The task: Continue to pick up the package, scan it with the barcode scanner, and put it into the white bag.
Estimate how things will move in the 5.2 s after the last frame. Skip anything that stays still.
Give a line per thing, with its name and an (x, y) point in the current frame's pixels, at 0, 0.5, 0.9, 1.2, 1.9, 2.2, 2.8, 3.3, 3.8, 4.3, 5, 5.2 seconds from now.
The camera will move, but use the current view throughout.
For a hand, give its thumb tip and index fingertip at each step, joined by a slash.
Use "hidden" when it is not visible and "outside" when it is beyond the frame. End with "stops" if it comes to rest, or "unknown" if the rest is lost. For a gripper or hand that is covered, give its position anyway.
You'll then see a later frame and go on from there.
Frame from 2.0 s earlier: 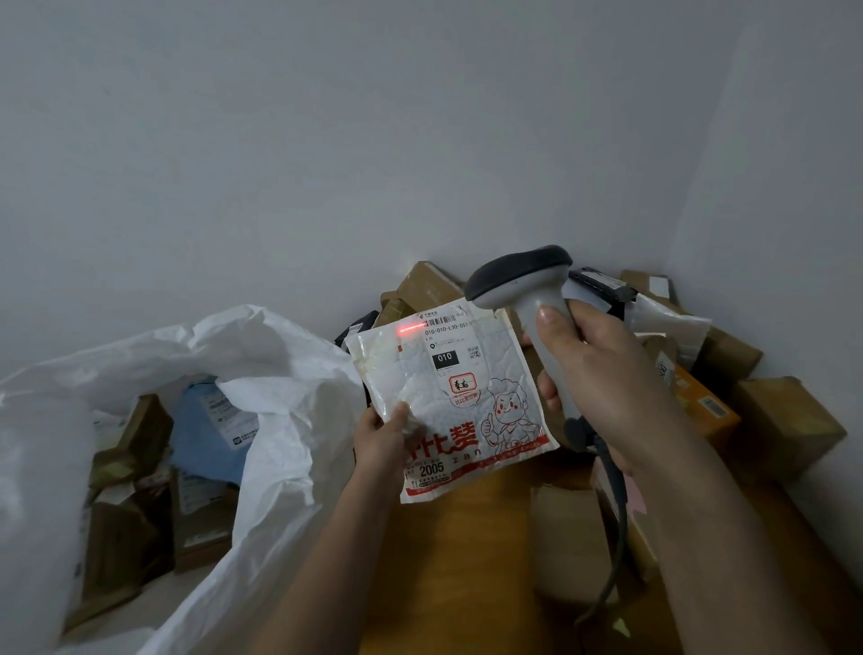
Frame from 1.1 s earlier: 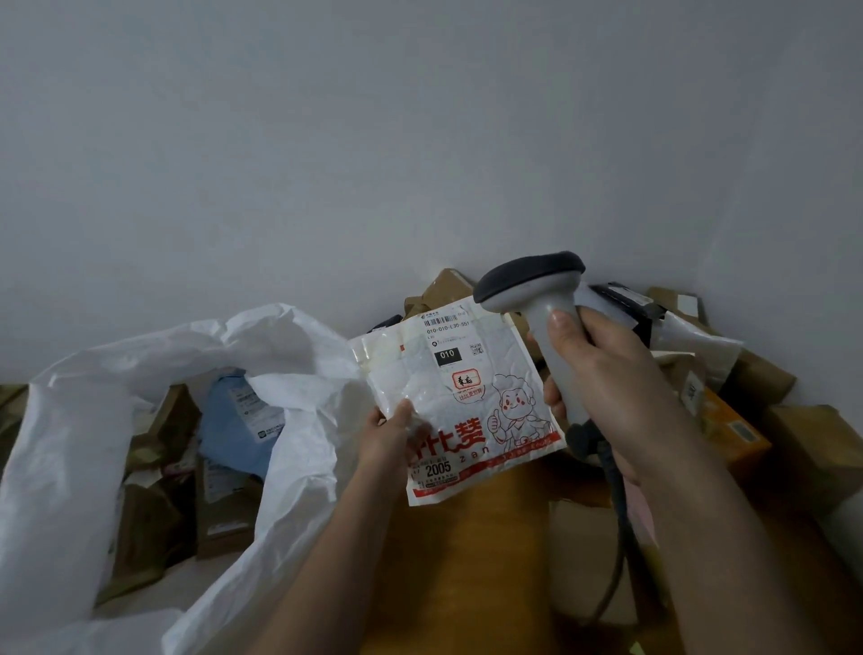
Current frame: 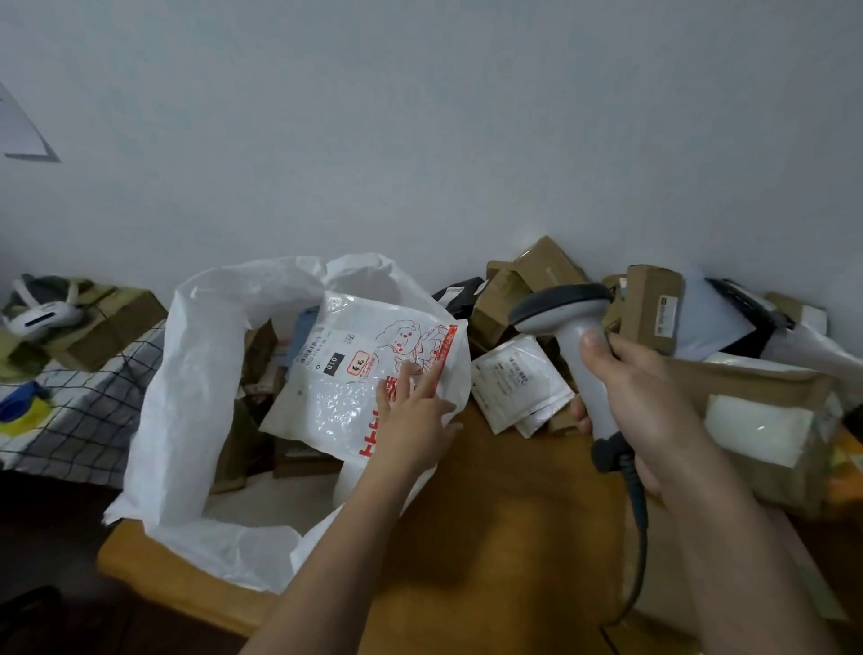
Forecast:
gray barcode scanner: (577, 344) (704, 395) (812, 426) (853, 444) (812, 408) (807, 398) (839, 404) (796, 399) (840, 385) outside (732, 396) (667, 393)
white mailer with red cartoon print: (364, 378) (315, 419) stops
small brown cardboard box with white label: (661, 567) (661, 567) (661, 567) (667, 546) (677, 416) (693, 402) (689, 379) (682, 451) (570, 404) (576, 406) (390, 335) (305, 361)
left hand: (463, 415)/(458, 397) (514, 409)/(488, 361) (647, 553)/(616, 490) (732, 605)/(630, 499) (647, 413)/(662, 416) (681, 406)/(673, 410) (737, 419)/(721, 420) (666, 470)/(650, 399) (604, 426)/(565, 435) (615, 424)/(569, 437) (438, 352)/(413, 380) (388, 351)/(318, 387)
right hand: (584, 327)/(561, 355) (712, 378)/(691, 396) (826, 412)/(803, 428) (862, 432)/(838, 448) (780, 407)/(784, 412) (766, 408)/(795, 383) (781, 388)/(845, 390) (745, 441)/(802, 377) (849, 369)/(815, 393) outside/(849, 405) (742, 377)/(709, 392) (673, 376)/(654, 392)

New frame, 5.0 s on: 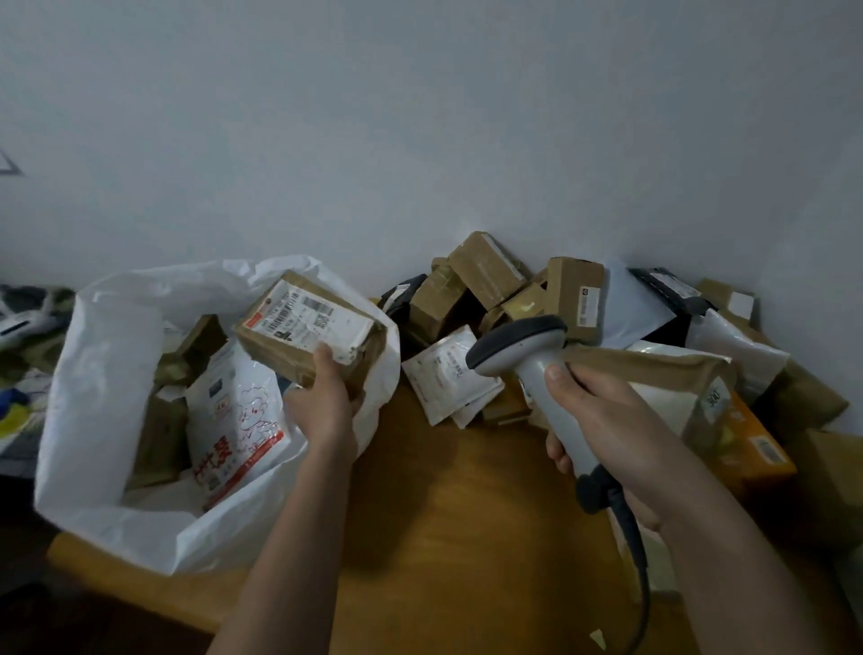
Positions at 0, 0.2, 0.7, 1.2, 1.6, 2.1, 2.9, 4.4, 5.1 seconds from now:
gray barcode scanner: (539, 378) (487, 377) (527, 347) (551, 318) (565, 324) (556, 326) (576, 329) (530, 338) (509, 330)
small brown cardboard box with white label: (310, 332) (226, 360) (197, 382) stops
white bubble mailer: (445, 374) (445, 374) (445, 374) (447, 358) (454, 365) (470, 385) (494, 426) (459, 373) (428, 367)
left hand: (321, 347)/(312, 374) (274, 347)/(214, 383) (373, 353)/(363, 338) (465, 394)/(454, 379) (482, 399)/(462, 367) (473, 400)/(426, 366) (465, 434)/(459, 435) (434, 396)/(421, 392) (407, 393)/(391, 389)
right hand: (544, 360)/(524, 375) (492, 361)/(477, 377) (531, 330)/(515, 347) (560, 311)/(543, 330) (569, 320)/(554, 327) (561, 321)/(547, 331) (583, 322)/(564, 338) (536, 331)/(518, 357) (515, 323)/(498, 356)

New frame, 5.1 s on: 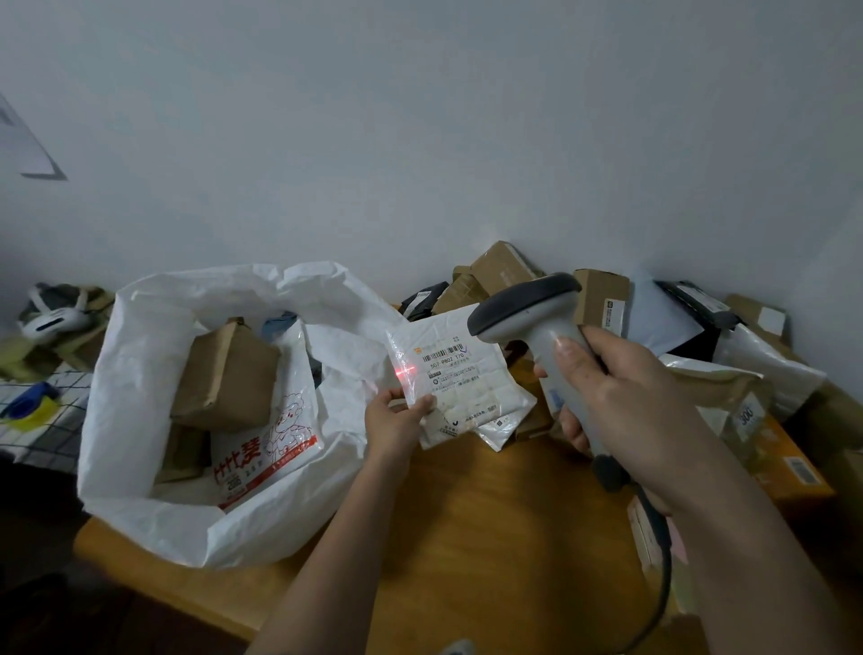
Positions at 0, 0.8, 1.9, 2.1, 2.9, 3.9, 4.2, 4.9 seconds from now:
gray barcode scanner: (547, 338) (537, 352) (591, 339) (587, 342) (611, 328) (602, 348) (564, 346) (503, 348)
white bubble mailer: (452, 374) (307, 347) (314, 344) stops
small white mailer marked 2019: (507, 421) (507, 421) (501, 387) (505, 398) (484, 345) (458, 362) (452, 358) (389, 353)
left hand: (432, 399)/(415, 395) (350, 368)/(321, 353) (491, 410)/(461, 388) (483, 406)/(466, 402) (484, 394)/(479, 390) (470, 404)/(458, 396) (462, 401)/(451, 394) (406, 392)/(399, 389)
right hand: (554, 331)/(535, 363) (544, 345)/(529, 364) (596, 335)/(582, 349) (594, 336)/(580, 348) (620, 316)/(593, 335) (615, 335)/(574, 365) (571, 334)/(540, 365) (509, 337)/(487, 362)

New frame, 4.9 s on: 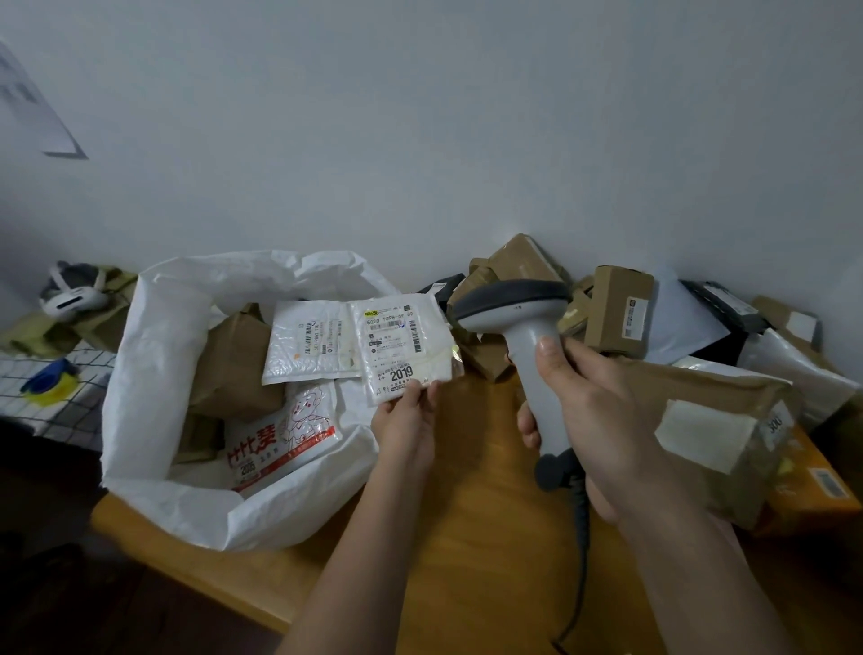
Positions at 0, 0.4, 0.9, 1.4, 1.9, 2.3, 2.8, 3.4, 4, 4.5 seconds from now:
gray barcode scanner: (530, 346) (567, 348) (792, 369) outside outside (849, 393) outside (840, 426) (759, 396) (771, 387)
small white mailer marked 2019: (405, 344) (301, 369) (298, 387) stops
large flat cardboard box: (704, 432) (704, 432) (704, 432) (678, 418) (626, 385) (625, 386) (563, 381) (615, 378) (511, 362) (502, 365)
left hand: (422, 385)/(414, 382) (340, 371)/(346, 388) (553, 411)/(542, 412) (771, 491)/(699, 432) (617, 385)/(607, 356) (624, 439)/(603, 382) (516, 381)/(499, 385) (534, 422)/(534, 424) (493, 417)/(473, 407) (485, 419)/(463, 408)
right hand: (537, 334)/(513, 359) (576, 332)/(551, 353) (793, 352)/(765, 370) outside outside/(853, 393) (837, 381)/(822, 392) outside/(857, 412) (782, 421)/(809, 424) (778, 391)/(741, 411) (792, 381)/(753, 403)

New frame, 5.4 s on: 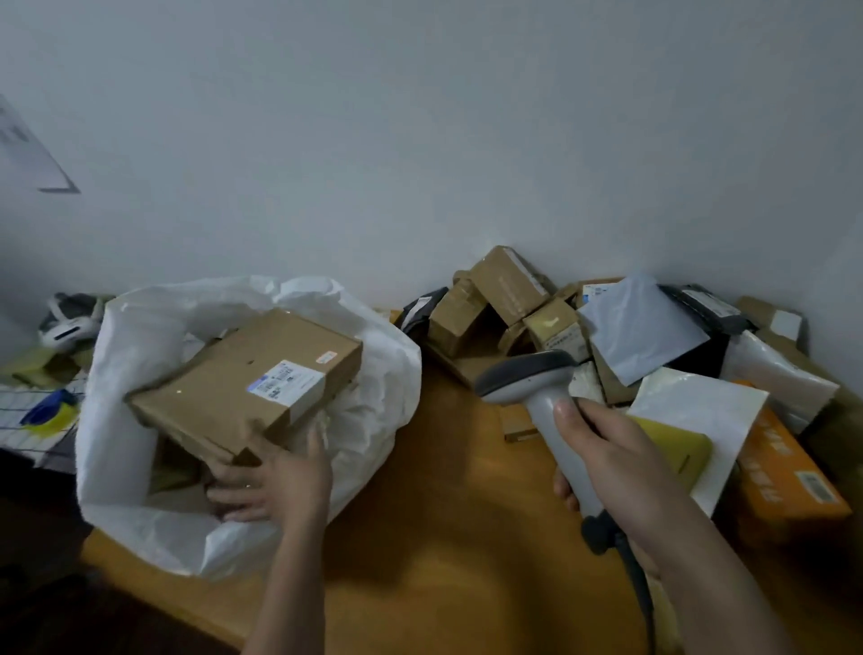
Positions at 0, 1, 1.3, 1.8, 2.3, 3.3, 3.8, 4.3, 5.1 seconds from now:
gray barcode scanner: (546, 406) (459, 361) (501, 321) (549, 329) (564, 339) (610, 375) (637, 382) (595, 377) (544, 336)
small taped cardboard box labeled 010: (457, 315) (457, 315) (457, 315) (461, 305) (488, 356) (524, 350) (550, 331) (507, 325) (463, 357)
left hand: (314, 430)/(243, 432) (316, 357)/(311, 359) (403, 348)/(399, 331) (472, 333)/(438, 296) (490, 384)/(462, 347) (488, 402)/(498, 361) (493, 362)/(489, 360) (533, 373)/(542, 360) (446, 373)/(442, 376)
right hand: (555, 396)/(535, 423) (467, 346)/(450, 364) (511, 311)/(487, 324) (555, 323)/(543, 332) (570, 332)/(555, 342) (571, 345)/(598, 368) (577, 351)/(619, 377) (531, 362)/(583, 372) (553, 330)/(524, 354)

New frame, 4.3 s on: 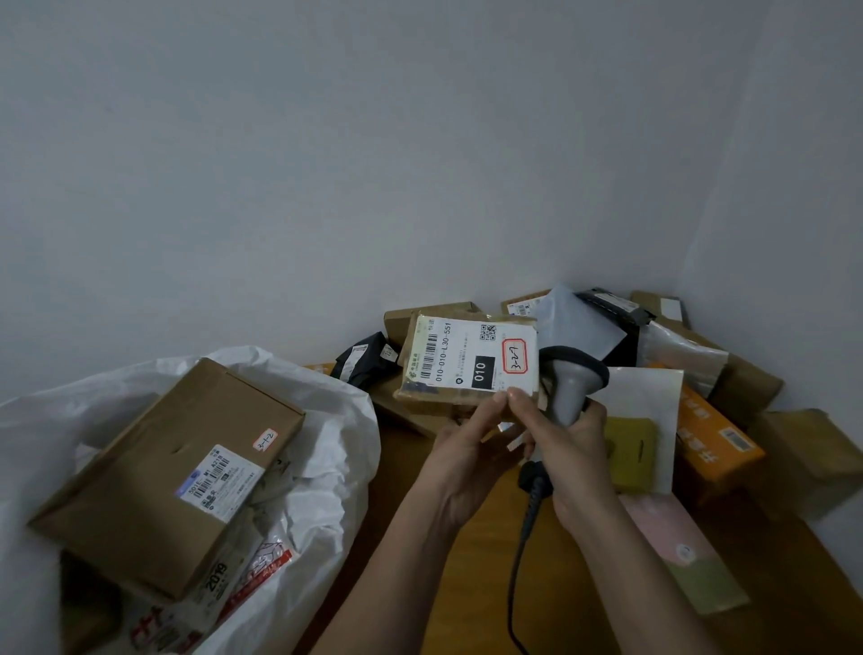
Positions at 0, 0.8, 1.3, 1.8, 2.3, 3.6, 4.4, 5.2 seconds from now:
gray barcode scanner: (568, 392) (533, 366) (503, 389) (443, 408) (469, 404) (527, 363) (547, 359) (597, 399)
small taped cardboard box labeled 010: (469, 359) (423, 399) (389, 406) (278, 492) (283, 493) (266, 527) stops
thin printed cardboard box: hidden hidden hidden hidden hidden (475, 355) (454, 365) (481, 398)
left hand: (515, 402)/(512, 386) (416, 420)/(411, 424) (375, 428)/(360, 427) (244, 493)/(220, 477) (242, 506)/(239, 477) (473, 385)/(451, 370) (432, 402)/(432, 399) (417, 416)/(413, 395)
right hand: (512, 392)/(550, 389) (542, 359)/(516, 387) (511, 378)/(491, 400) (446, 396)/(434, 421) (471, 389)/(459, 414) (527, 354)/(517, 370) (540, 357)/(535, 365) (554, 389)/(582, 397)

